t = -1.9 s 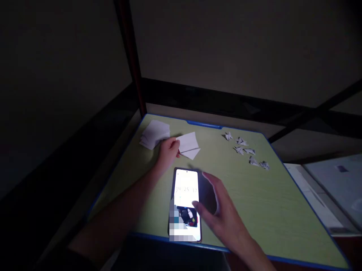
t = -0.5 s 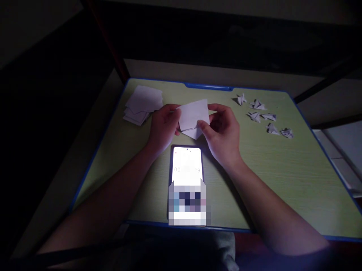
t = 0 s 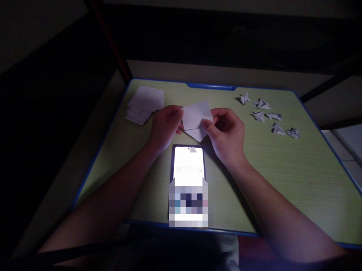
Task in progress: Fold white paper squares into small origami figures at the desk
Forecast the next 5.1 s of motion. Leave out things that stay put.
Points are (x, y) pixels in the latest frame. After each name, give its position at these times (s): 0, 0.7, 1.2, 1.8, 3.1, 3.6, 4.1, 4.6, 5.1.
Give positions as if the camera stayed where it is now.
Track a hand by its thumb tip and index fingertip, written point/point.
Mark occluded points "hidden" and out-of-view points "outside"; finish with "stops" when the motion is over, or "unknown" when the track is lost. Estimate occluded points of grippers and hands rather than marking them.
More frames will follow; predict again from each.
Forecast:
partly folded white paper: (197, 120) (192, 124) (190, 123) (196, 123) (202, 119) (205, 131) (207, 134) (210, 133) (211, 132)
left hand: (183, 111)/(185, 114) (182, 110)/(182, 113) (182, 106)/(181, 113) (198, 111)/(189, 119) (205, 125)/(202, 121) (205, 131)/(202, 134) (207, 133)/(202, 140) (208, 136)/(205, 140) (213, 141)/(206, 141)
right hand: (203, 120)/(208, 117) (201, 125)/(196, 118) (196, 125)/(190, 119) (198, 127)/(194, 117) (204, 117)/(205, 121) (206, 117)/(204, 122) (208, 113)/(205, 120) (206, 115)/(210, 118) (213, 110)/(211, 117)

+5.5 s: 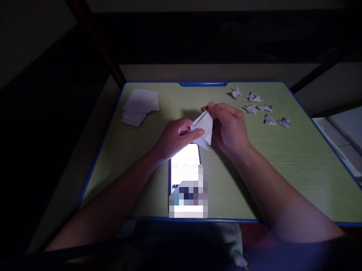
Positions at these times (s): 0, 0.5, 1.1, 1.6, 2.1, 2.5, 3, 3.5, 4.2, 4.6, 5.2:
partly folded white paper: (203, 128) (198, 125) (199, 124) (194, 121) (197, 121) (189, 111) (190, 113) (183, 107) stops
left hand: (204, 133)/(196, 136) (199, 126)/(190, 134) (200, 126)/(191, 133) (196, 122)/(185, 131) (198, 124)/(188, 133) (188, 115)/(180, 127) (193, 117)/(185, 126) (188, 109)/(181, 120) (189, 109)/(183, 120) stops
right hand: (206, 103)/(205, 113) (199, 109)/(200, 118) (202, 105)/(202, 121) (195, 112)/(199, 122) (197, 110)/(199, 119) (190, 119)/(192, 125) (197, 111)/(197, 125) (190, 119)/(191, 121) (199, 108)/(195, 124) (193, 117)/(194, 119) (196, 115)/(197, 121)

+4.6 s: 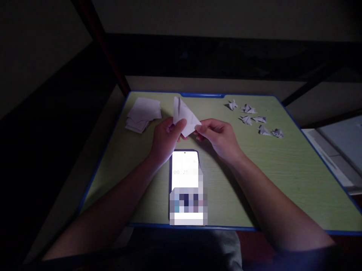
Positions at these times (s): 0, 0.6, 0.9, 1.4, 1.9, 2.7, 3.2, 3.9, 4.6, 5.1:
partly folded white paper: (185, 117) (186, 118) (185, 118) (186, 121) (185, 120) (187, 123) (193, 127) (199, 132) (198, 134) (200, 138)
left hand: (190, 120)/(185, 129) (190, 121)/(186, 131) (191, 122)/(188, 131) (192, 122)/(187, 133) (192, 121)/(188, 131) (193, 126)/(190, 134) (195, 131)/(193, 135) (200, 135)/(198, 141) (199, 136)/(194, 143) (201, 139)/(191, 149)
right hand: (195, 127)/(195, 129) (197, 125)/(197, 130) (196, 126)/(197, 130) (196, 126)/(198, 133) (197, 125)/(198, 133) (196, 126)/(196, 129) (196, 125)/(198, 129) (203, 124)/(208, 132) (201, 122)/(207, 135) (208, 120)/(213, 135)

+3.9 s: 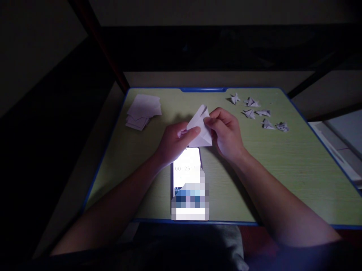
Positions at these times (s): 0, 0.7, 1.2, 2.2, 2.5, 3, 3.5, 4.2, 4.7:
partly folded white paper: (200, 127) (199, 129) (201, 133) (195, 125) (190, 120) (186, 119) (185, 116) (186, 114) (186, 113)
left hand: (201, 130)/(199, 136) (199, 131)/(195, 139) (202, 135)/(192, 144) (197, 128)/(195, 136) (191, 121)/(186, 135) (186, 117)/(182, 129) (186, 113)/(184, 123) (190, 117)/(185, 130) (190, 114)/(185, 128)
right hand: (204, 119)/(209, 127) (202, 117)/(208, 130) (209, 114)/(214, 130) (198, 118)/(203, 124) (192, 123)/(197, 128) (192, 123)/(195, 128) (194, 122)/(199, 128) (196, 121)/(203, 130) (195, 122)/(199, 129)

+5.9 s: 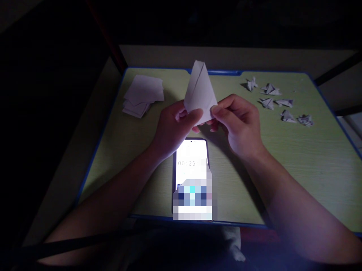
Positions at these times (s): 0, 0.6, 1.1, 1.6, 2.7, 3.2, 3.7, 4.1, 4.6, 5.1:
partly folded white paper: (200, 94) (201, 96) (200, 98) (209, 90) (212, 96) (210, 97) (211, 100) (211, 100) (210, 94) (213, 90)
left hand: (208, 109)/(202, 118) (210, 107)/(201, 117) (206, 105)/(196, 118) (207, 107)/(198, 121) (211, 125)/(204, 131) (209, 117)/(203, 128) (209, 123)/(205, 130) (209, 121)/(204, 128) (207, 116)/(204, 125) (206, 114)/(199, 125)
right hand: (210, 107)/(215, 117) (207, 108)/(214, 124) (203, 111)/(214, 127) (208, 109)/(218, 123) (211, 108)/(216, 124) (211, 104)/(214, 122) (222, 100)/(222, 118) (231, 91)/(229, 114) (207, 108)/(214, 120) (204, 107)/(209, 121)

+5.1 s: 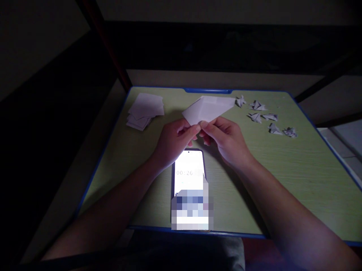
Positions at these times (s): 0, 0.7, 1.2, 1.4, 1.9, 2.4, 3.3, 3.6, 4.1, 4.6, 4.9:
partly folded white paper: (206, 108) (210, 113) (214, 120) (214, 121) (213, 121) (209, 126) (198, 98) (211, 109) (212, 108) (209, 107) (207, 108)
left hand: (201, 128)/(196, 137) (202, 134)/(197, 140) (203, 139)/(200, 143) (202, 140)/(200, 144) (204, 136)/(200, 140) (196, 132)/(189, 139) (187, 111)/(187, 119) (200, 119)/(195, 130) (199, 125)/(197, 131) (199, 127)/(193, 134) (195, 126)/(191, 132)
right hand: (199, 123)/(204, 134) (199, 127)/(207, 136) (202, 126)/(206, 123) (205, 124)/(209, 120) (209, 117)/(212, 120) (209, 118)/(213, 120) (222, 110)/(203, 118) (196, 125)/(198, 138) (200, 125)/(208, 136) (199, 123)/(205, 133) (201, 121)/(207, 130)

